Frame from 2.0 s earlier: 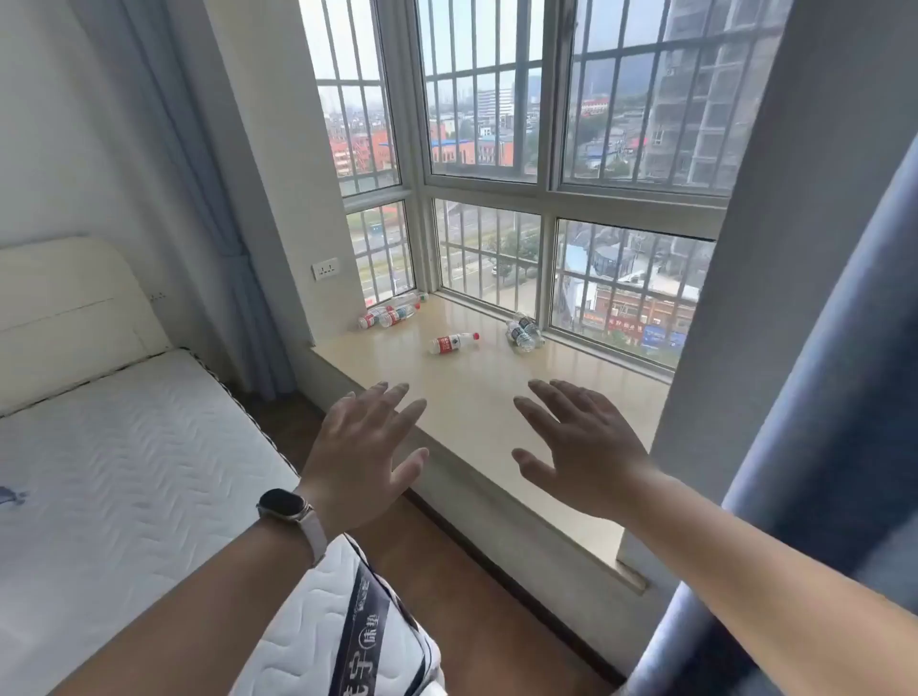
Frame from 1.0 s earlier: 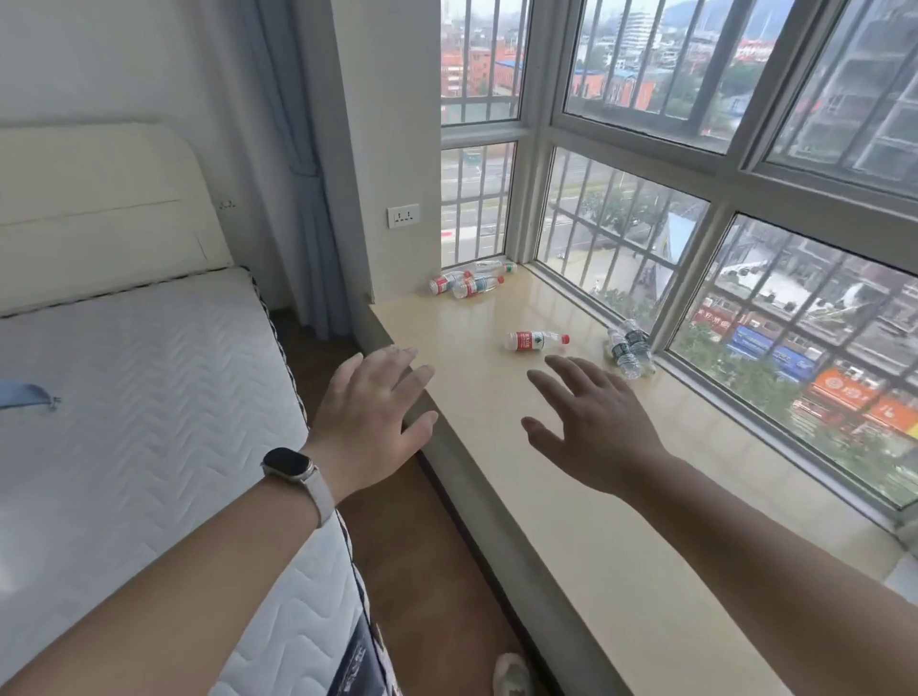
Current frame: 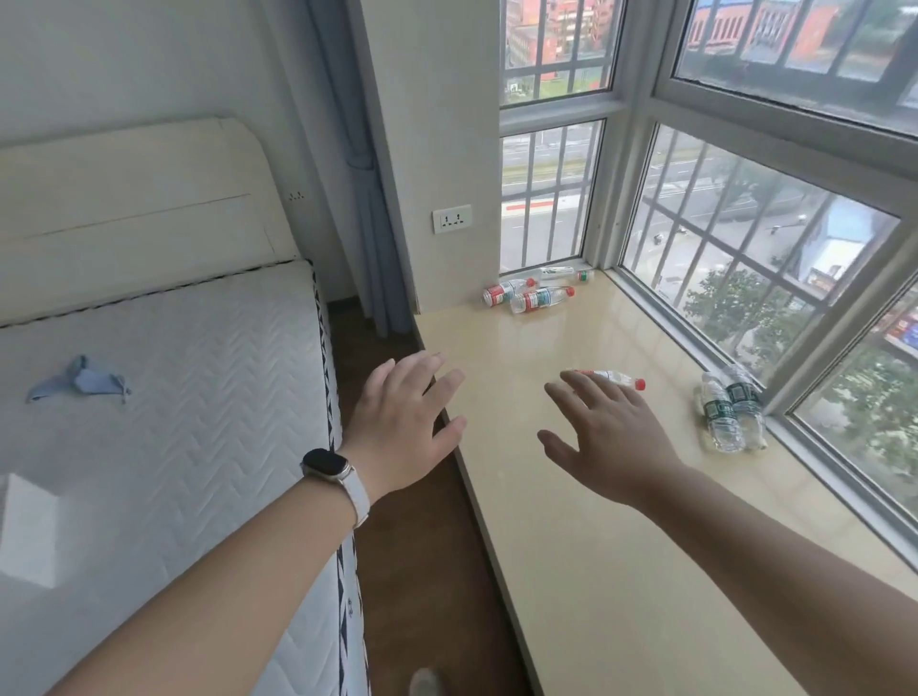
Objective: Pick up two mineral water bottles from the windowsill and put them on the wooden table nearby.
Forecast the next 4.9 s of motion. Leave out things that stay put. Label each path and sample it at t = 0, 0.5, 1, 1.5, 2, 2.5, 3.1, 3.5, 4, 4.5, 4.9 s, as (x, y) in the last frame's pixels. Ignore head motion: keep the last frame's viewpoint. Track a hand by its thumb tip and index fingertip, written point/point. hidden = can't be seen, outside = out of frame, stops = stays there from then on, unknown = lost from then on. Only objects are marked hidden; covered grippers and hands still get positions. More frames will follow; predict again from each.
red-capped water bottle: (506, 291) (506, 291) (506, 291) (506, 291) (506, 291) (506, 291) (511, 290) (514, 297) (516, 294) (524, 265) (531, 235)
red-capped water bottle: (539, 299) (539, 299) (539, 299) (539, 299) (539, 299) (539, 299) (539, 299) (541, 296) (541, 301) (547, 276) (549, 239)
left hand: (454, 419)/(449, 378) (409, 320)/(408, 293) (354, 271)/(354, 249) (396, 247)/(399, 231) (458, 227)/(465, 215) (494, 251)/(503, 245) (505, 290)/(506, 282) (511, 294)/(509, 284) (515, 291)/(513, 284) (525, 258)/(524, 252) (528, 225)/(531, 221)
right hand: (547, 437)/(558, 396) (475, 333)/(492, 310) (409, 286)/(422, 266) (441, 255)/(453, 239) (497, 246)/(509, 236) (519, 256)/(530, 254) (534, 287)/(547, 298) (535, 289)/(544, 300) (534, 295)/(542, 303) (536, 270)/(549, 278) (538, 234)/(553, 238)

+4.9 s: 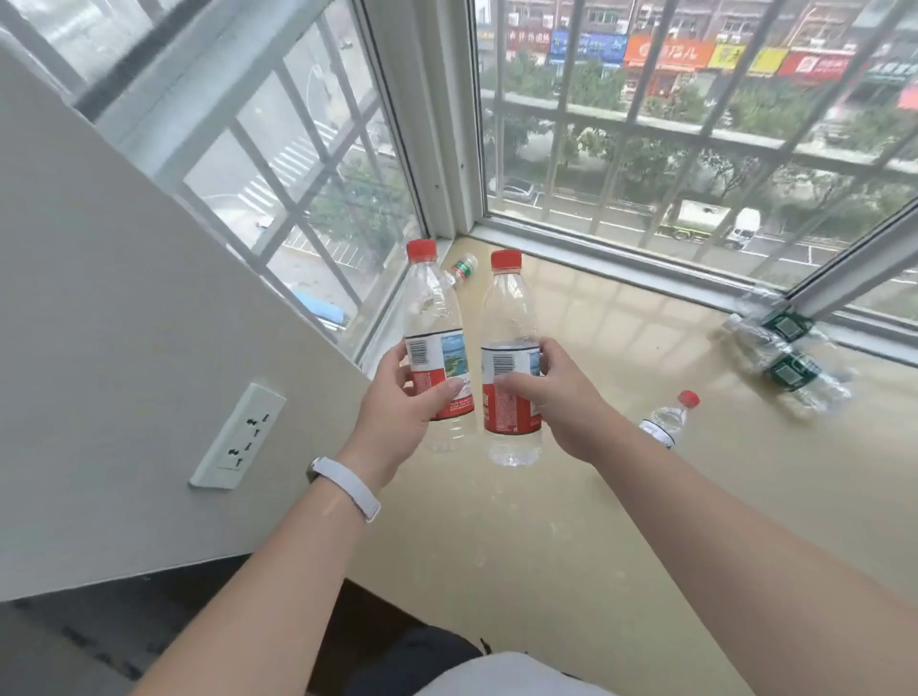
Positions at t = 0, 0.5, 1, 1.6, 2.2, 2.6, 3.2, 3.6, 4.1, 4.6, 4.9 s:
red-capped water bottle: (438, 352) (432, 339) (478, 377) (689, 564) outside hidden hidden hidden hidden hidden hidden
red-capped water bottle: (511, 363) (540, 399) (569, 529) outside hidden hidden hidden hidden hidden hidden hidden
left hand: (463, 383)/(430, 338) (444, 413)/(428, 356) (442, 482)/(458, 404) outside/(695, 612) unknown
right hand: (494, 382)/(506, 348) (516, 429)/(528, 377) (514, 566)/(578, 479) outside unknown

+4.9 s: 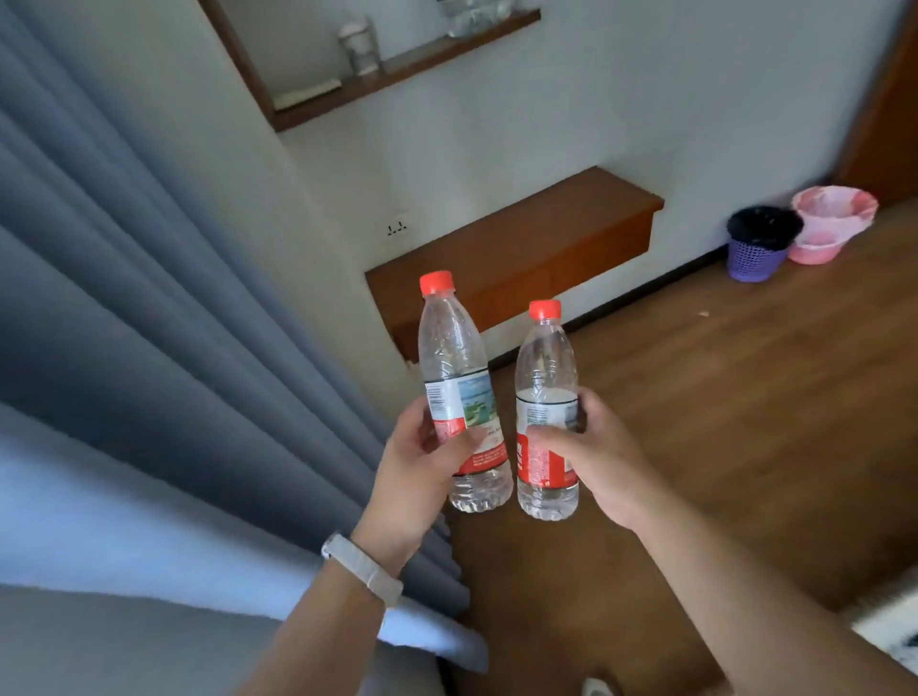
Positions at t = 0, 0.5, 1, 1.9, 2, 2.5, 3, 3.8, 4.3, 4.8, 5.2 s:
red-capped water bottle: (462, 396) (465, 318) (372, 258) (410, 206) (420, 199) (439, 204) (421, 215) (415, 234) (415, 243) stops
red-capped water bottle: (546, 413) (551, 359) (468, 272) (469, 211) (477, 205) (492, 205) (473, 210) (458, 228) (454, 239) stops
left hand: (485, 426)/(467, 395) (477, 334)/(465, 318) (379, 265)/(380, 260) (418, 215)/(412, 212) (430, 208)/(421, 204) (452, 216)/(437, 215) (435, 224)/(420, 225) (436, 247)/(416, 241) (434, 254)/(410, 242) (431, 262)/(415, 255) (416, 255)/(398, 248)
right hand: (523, 436)/(539, 394) (524, 360)/(545, 332) (436, 274)/(450, 254) (448, 208)/(459, 199) (460, 201)/(468, 192) (480, 197)/(485, 190) (460, 208)/(464, 202) (446, 229)/(452, 213) (444, 239)/(447, 221) (448, 240)/(455, 232) (460, 228)/(461, 220)

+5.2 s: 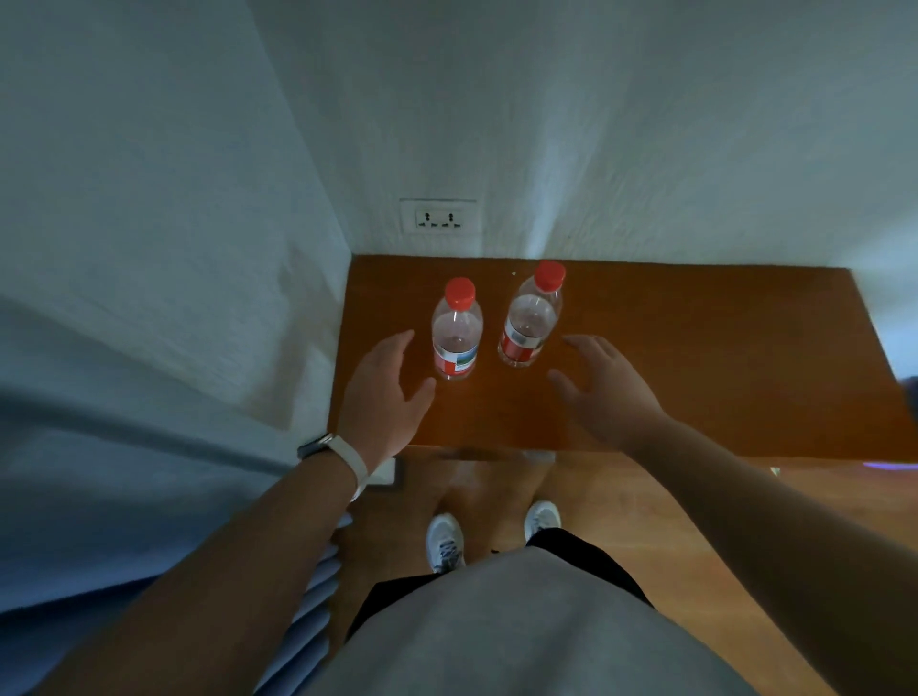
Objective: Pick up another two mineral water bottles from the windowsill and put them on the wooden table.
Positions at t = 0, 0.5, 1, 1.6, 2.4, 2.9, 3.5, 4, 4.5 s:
left hand: (433, 376)/(407, 328) (447, 397)/(409, 347) (414, 566)/(354, 520) outside unknown
right hand: (549, 372)/(563, 334) (542, 376)/(533, 328) (491, 479)/(453, 422) outside unknown

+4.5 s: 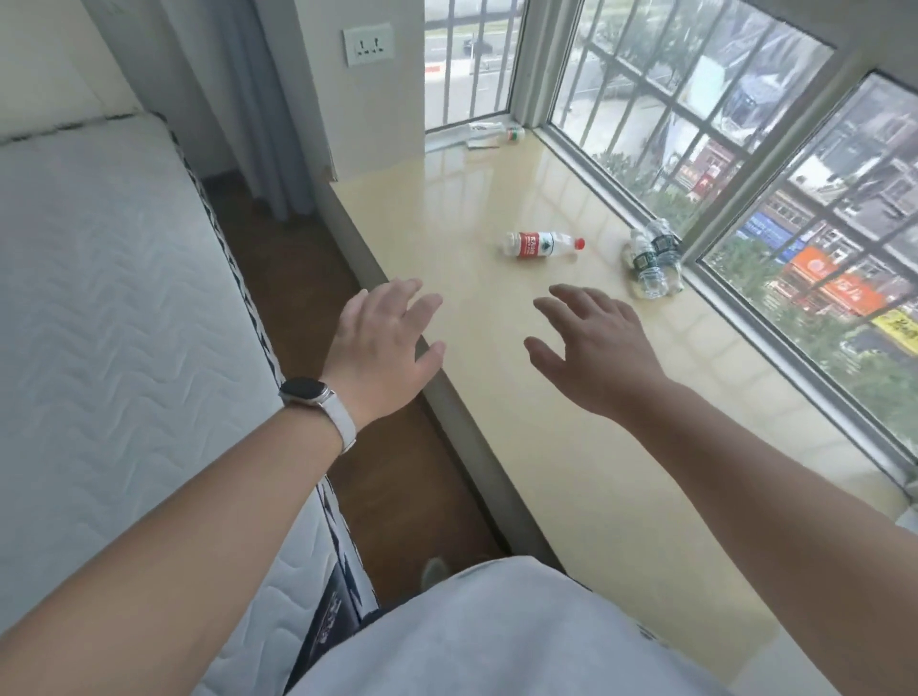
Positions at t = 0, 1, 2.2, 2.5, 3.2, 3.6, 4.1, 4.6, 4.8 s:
red-capped water bottle: (541, 245) (541, 245) (541, 245) (549, 244) (548, 260) (565, 244) (566, 230) (593, 191) (602, 158)
green-label water bottle: (645, 264) (645, 264) (645, 264) (645, 264) (646, 259) (636, 263) (634, 243) (661, 198) (670, 169)
left hand: (439, 341)/(431, 300) (460, 185)/(460, 162) (542, 213)/(548, 205) (546, 230)/(545, 222) (551, 252)/(548, 247) (572, 235)/(573, 225) (574, 221)/(568, 213) (601, 182)/(595, 174) (607, 149)/(602, 141)
right hand: (531, 340)/(541, 304) (507, 195)/(515, 183) (613, 225)/(630, 225) (632, 245)/(652, 243) (638, 257)/(658, 257) (625, 259)/(645, 262) (621, 238)/(636, 243) (643, 193)/(662, 196) (649, 164)/(671, 166)

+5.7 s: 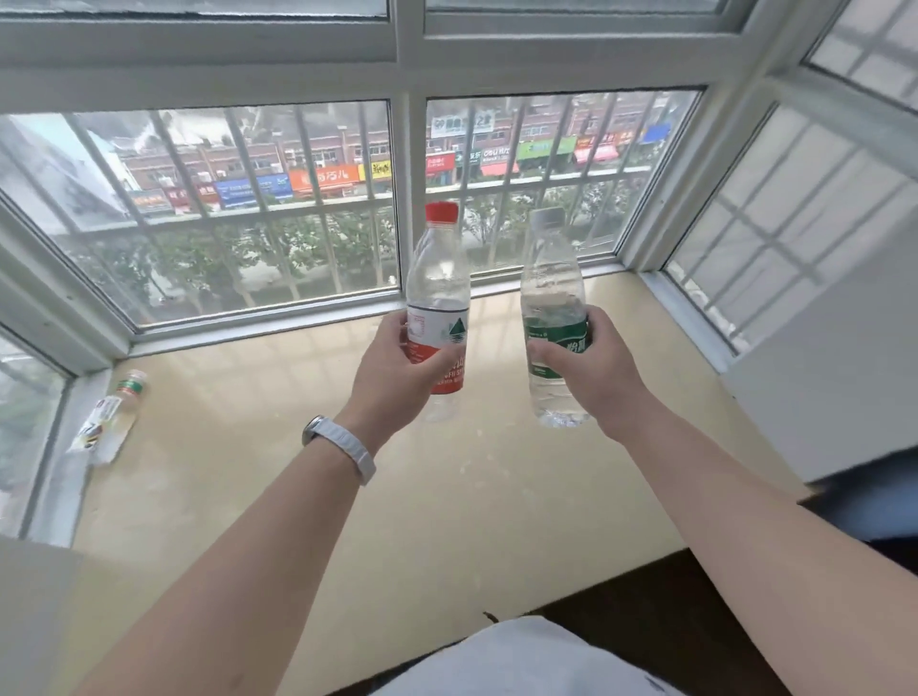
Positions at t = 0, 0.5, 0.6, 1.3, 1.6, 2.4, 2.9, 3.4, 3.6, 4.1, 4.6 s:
red-capped water bottle: (438, 313) (558, 336) (592, 340) outside outside outside outside outside outside outside outside
green-label water bottle: (555, 321) (690, 372) (730, 380) outside outside outside outside outside outside outside outside
left hand: (460, 350)/(433, 319) (576, 373)/(547, 337) (611, 378)/(581, 342) outside outside outside outside outside outside outside outside
right hand: (531, 347)/(551, 318) (654, 390)/(684, 363) (691, 397)/(721, 370) outside outside outside outside outside outside outside outside

